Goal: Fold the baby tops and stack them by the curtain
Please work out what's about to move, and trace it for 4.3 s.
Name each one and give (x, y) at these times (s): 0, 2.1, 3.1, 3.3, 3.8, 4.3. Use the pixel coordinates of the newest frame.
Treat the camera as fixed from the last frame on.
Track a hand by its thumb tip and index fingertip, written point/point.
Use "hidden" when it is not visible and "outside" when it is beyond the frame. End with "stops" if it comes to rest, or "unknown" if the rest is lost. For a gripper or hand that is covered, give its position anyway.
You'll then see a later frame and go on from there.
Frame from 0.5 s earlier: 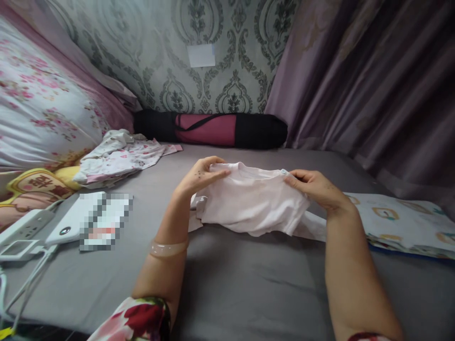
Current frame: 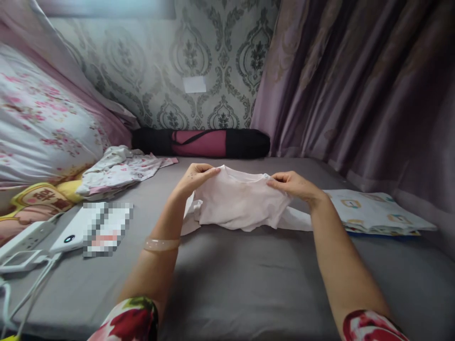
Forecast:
white long-sleeved baby top: (240, 202) (237, 172) (233, 271) (228, 247) (227, 229) (228, 211)
left hand: (221, 169)/(219, 176) (212, 128)/(211, 132) (144, 147)/(140, 116) (185, 169)/(187, 161) (204, 179)/(205, 177) (206, 170)/(206, 170)
right hand: (268, 185)/(265, 188) (269, 133)/(268, 140) (318, 128)/(310, 128) (264, 167)/(264, 169) (248, 182)/(253, 183) (245, 173)/(249, 173)

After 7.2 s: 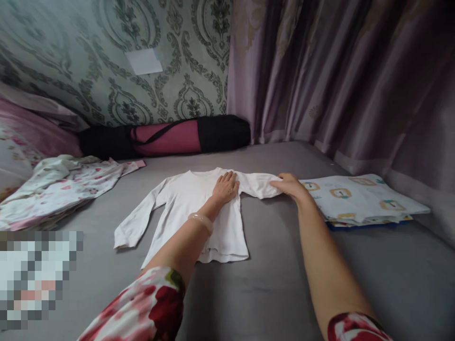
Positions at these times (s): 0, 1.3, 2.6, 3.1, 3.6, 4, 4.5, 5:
white long-sleeved baby top: (199, 210) (201, 212) (201, 212) (199, 213) (192, 215) (185, 217) (196, 210) (196, 209)
left hand: (238, 183)/(236, 174) (240, 190)/(236, 174) (226, 191)/(221, 178) (155, 204)/(149, 202) unknown
right hand: (271, 183)/(273, 182) (231, 174)/(232, 172) (266, 188)/(269, 182) (229, 185)/(233, 174) (209, 183)/(215, 174) (179, 187)/(182, 178) (163, 190)/(166, 182) (163, 189)/(168, 180)

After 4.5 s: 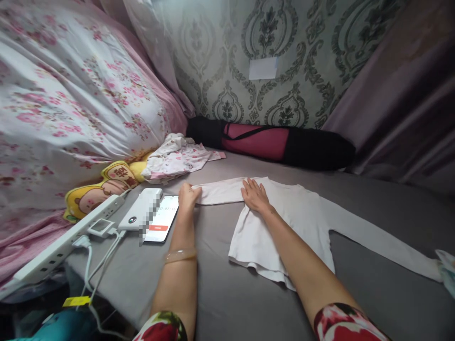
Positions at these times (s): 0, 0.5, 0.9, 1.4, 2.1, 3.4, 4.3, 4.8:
left hand: (198, 187)/(194, 187) (195, 178)/(193, 177) (192, 184)/(193, 182) (255, 185)/(252, 181) (217, 186)/(211, 180) (229, 194)/(230, 189) (231, 193)/(228, 188) (229, 207)/(224, 210)
right hand: (243, 189)/(244, 182) (243, 188)/(245, 180) (242, 189)/(243, 181) (242, 196)/(243, 182) (242, 188)/(243, 181) (258, 185)/(262, 179) (314, 214)/(314, 201) (330, 280)/(341, 294)

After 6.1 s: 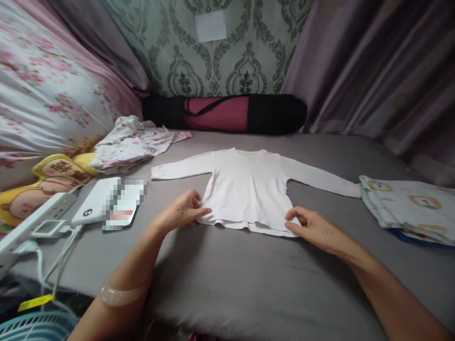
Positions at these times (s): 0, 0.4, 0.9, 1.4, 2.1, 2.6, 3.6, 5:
left hand: (209, 209)/(201, 202) (211, 213)/(206, 201) (203, 213)/(206, 207) (200, 214)/(201, 212) (235, 218)/(237, 198) (233, 214)/(236, 202) (202, 168)/(208, 170) (198, 170)/(203, 161)
right hand: (286, 223)/(287, 222) (286, 224)/(286, 225) (294, 230)/(291, 230) (296, 235)/(295, 236) (251, 203)/(248, 188) (251, 193)/(250, 179) (223, 183)/(218, 178) (187, 251)/(175, 238)

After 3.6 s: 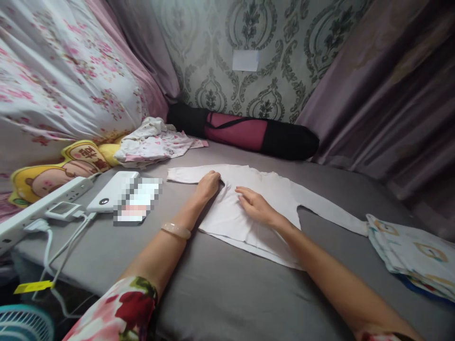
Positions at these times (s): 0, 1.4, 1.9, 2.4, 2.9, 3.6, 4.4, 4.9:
left hand: (216, 178)/(221, 181) (213, 180)/(218, 172) (265, 221)/(273, 218) (297, 219)/(292, 206) (307, 247)/(299, 222) (267, 211)/(264, 201) (245, 240)/(249, 210) (218, 221)/(219, 215)
right hand: (238, 197)/(232, 191) (203, 260)/(189, 245) (306, 206)/(299, 200) (307, 205)/(300, 200) (307, 204)/(300, 199) (293, 199)/(290, 190) (266, 250)/(250, 234) (284, 260)/(269, 259)

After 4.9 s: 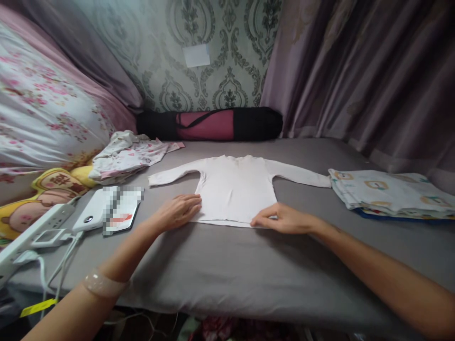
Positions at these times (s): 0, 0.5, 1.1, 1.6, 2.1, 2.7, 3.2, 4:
left hand: (201, 207)/(204, 204) (196, 195)/(195, 194) (210, 194)/(213, 184) (216, 204)/(213, 190) (212, 207)/(211, 193) (213, 207)/(212, 193) (218, 196)/(215, 195) (274, 176)/(269, 163)
right hand: (257, 221)/(248, 225) (226, 194)/(228, 181) (227, 207)/(220, 202) (249, 203)/(248, 188) unknown

